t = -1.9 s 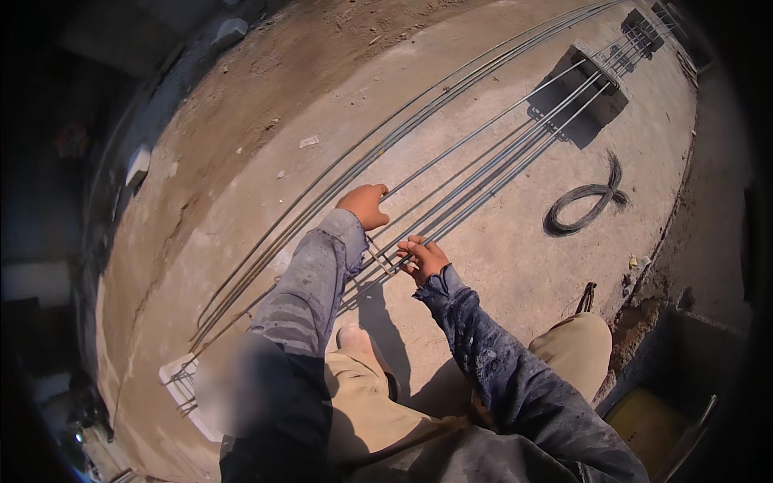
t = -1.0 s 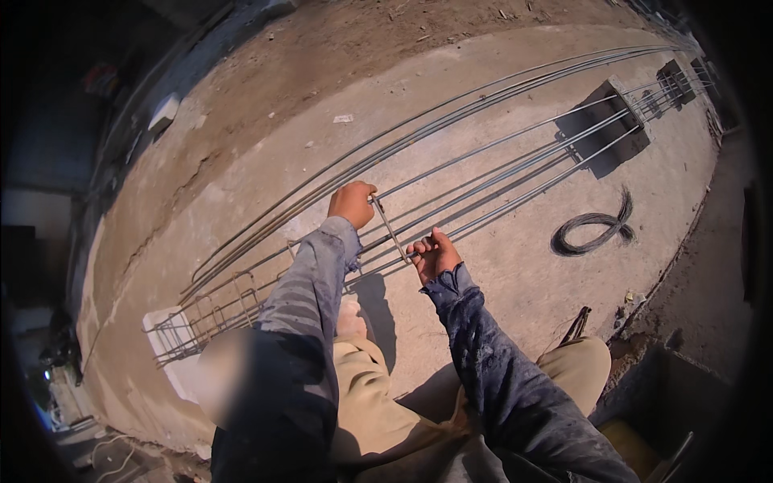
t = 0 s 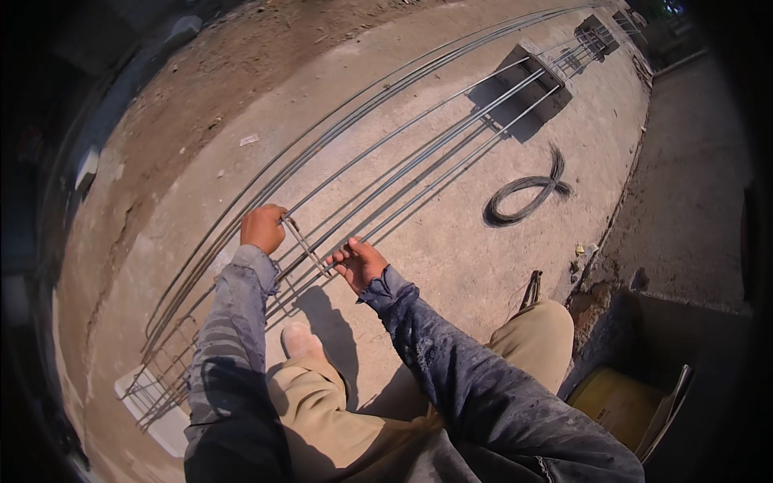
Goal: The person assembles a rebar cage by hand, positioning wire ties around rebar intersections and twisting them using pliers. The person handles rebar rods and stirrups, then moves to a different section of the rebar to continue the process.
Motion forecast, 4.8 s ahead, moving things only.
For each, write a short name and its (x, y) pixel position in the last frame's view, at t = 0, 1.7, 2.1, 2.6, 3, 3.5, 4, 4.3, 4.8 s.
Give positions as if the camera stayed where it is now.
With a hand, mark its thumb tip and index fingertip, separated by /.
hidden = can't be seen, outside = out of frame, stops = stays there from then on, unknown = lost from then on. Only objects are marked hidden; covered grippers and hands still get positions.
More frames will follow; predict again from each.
left hand: (276, 223)/(285, 213) (170, 298)/(168, 286) (340, 434)/(336, 425) (350, 455)/(344, 447) (352, 461)/(345, 452) (346, 452)/(339, 442) (340, 417)/(335, 405) (353, 394)/(349, 380) (352, 401)/(343, 384)
right hand: (352, 238)/(350, 249) (363, 277)/(362, 271) (327, 252)/(325, 240) (324, 249)/(325, 237) (327, 246)/(329, 233) (324, 250)/(326, 236) (537, 250)/(540, 230) (576, 299)/(580, 292) (493, 281)/(497, 278)

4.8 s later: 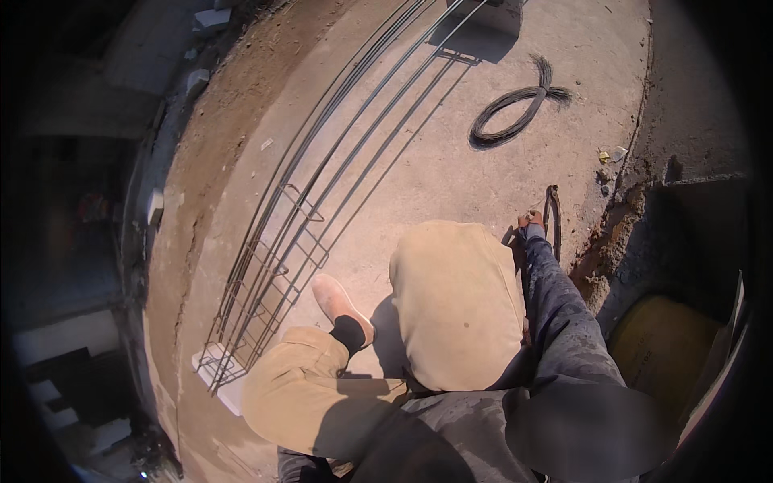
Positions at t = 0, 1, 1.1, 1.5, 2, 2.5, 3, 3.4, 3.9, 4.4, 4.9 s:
rectangular steel stirrup: (302, 202) (302, 202) (302, 202) (302, 202) (302, 202) (312, 194) (305, 204) (308, 199) (286, 212) stops
short piece of tie wire: (518, 232) (455, 167) (365, 230) (332, 361) hidden hidden hidden hidden hidden hidden hidden
left hand: (359, 332)/(354, 317) (280, 408)/(255, 392) (300, 407)/(274, 383) (295, 359)/(292, 329) (271, 378)/(299, 374) (345, 382)/(348, 365) (331, 407)/(325, 394) (338, 405)/(329, 394) (332, 419)/(333, 411) (322, 426)/(327, 420) (325, 426)/(330, 421)
right hand: (520, 214)/(528, 211) (499, 197)/(472, 195) (427, 263)/(398, 268) (383, 372)/(379, 383) (325, 304)/(314, 296) (328, 201)/(329, 189) (318, 203)/(317, 194) (320, 198)/(318, 189) (290, 266)/(279, 232) (294, 260)/(292, 223) (294, 259)/(292, 222)

